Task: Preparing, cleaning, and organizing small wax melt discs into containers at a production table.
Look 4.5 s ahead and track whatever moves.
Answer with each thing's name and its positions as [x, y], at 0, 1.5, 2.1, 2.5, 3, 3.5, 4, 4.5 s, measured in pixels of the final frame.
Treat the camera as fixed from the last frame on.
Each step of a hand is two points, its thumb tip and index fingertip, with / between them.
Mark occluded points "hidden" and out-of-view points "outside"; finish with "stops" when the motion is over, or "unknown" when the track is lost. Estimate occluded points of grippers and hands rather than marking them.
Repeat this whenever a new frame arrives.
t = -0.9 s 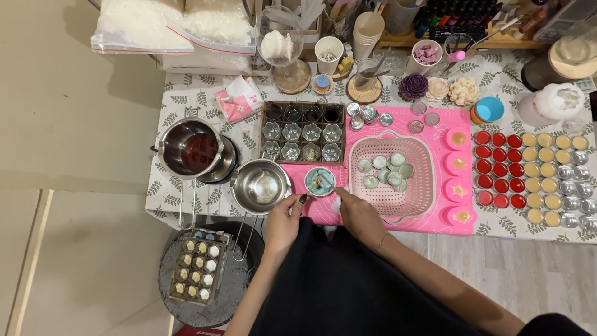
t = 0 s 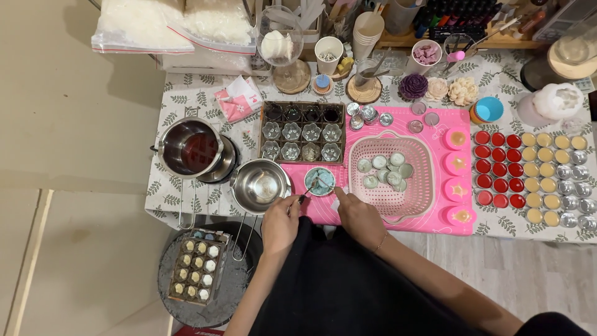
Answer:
gold spoon with white handle: [308, 191] [305, 193] [296, 189] [293, 186] [298, 178] [293, 178] [280, 178] [247, 170]
slim metal spatula: [328, 186] [329, 190] [326, 193] [364, 166] [340, 176] [353, 169] [373, 79] [377, 73]
left hand: [296, 201]/[297, 197] [297, 204]/[305, 202] [288, 200]/[300, 198] [283, 195]/[298, 199] [292, 192]/[304, 197] [290, 193]/[294, 191] [280, 196]/[286, 188] [252, 196]/[254, 183]
right hand: [341, 208]/[338, 188] [336, 210]/[333, 190] [342, 210]/[336, 194] [370, 172]/[364, 162] [356, 183]/[352, 173] [362, 181]/[360, 173] [382, 81]/[385, 83] [269, 102]/[266, 89]

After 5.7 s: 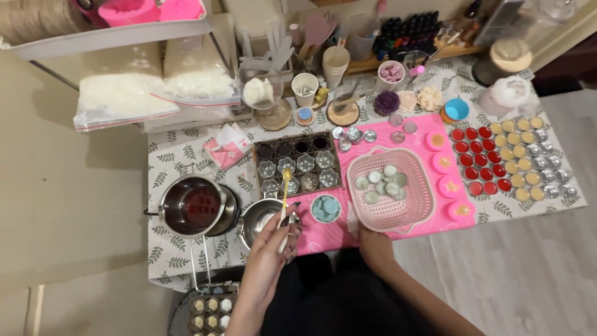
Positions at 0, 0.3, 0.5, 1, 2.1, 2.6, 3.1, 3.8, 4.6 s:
gold spoon with white handle: [285, 197] [311, 208] [344, 224] [373, 240] [351, 245] [342, 246] [339, 243] [327, 239] [353, 221]
white tissue: [354, 227] [337, 254] [362, 208] [381, 196] [362, 223] [352, 223] [354, 222] [341, 217] [374, 195]
left hand: [285, 227]/[293, 211] [312, 241]/[317, 219] [343, 249]/[351, 241] [376, 252]/[384, 246] [338, 263]/[338, 248] [328, 266]/[331, 249] [328, 258]/[328, 246] [315, 256]/[314, 240] [341, 240]/[357, 242]
right hand: [364, 235]/[363, 225] [357, 252]/[357, 247] [379, 213]/[367, 209] [401, 206]/[393, 201] [372, 235]/[370, 236] [362, 235]/[362, 233] [366, 232]/[362, 231] [359, 230]/[355, 223] [380, 211]/[367, 206]

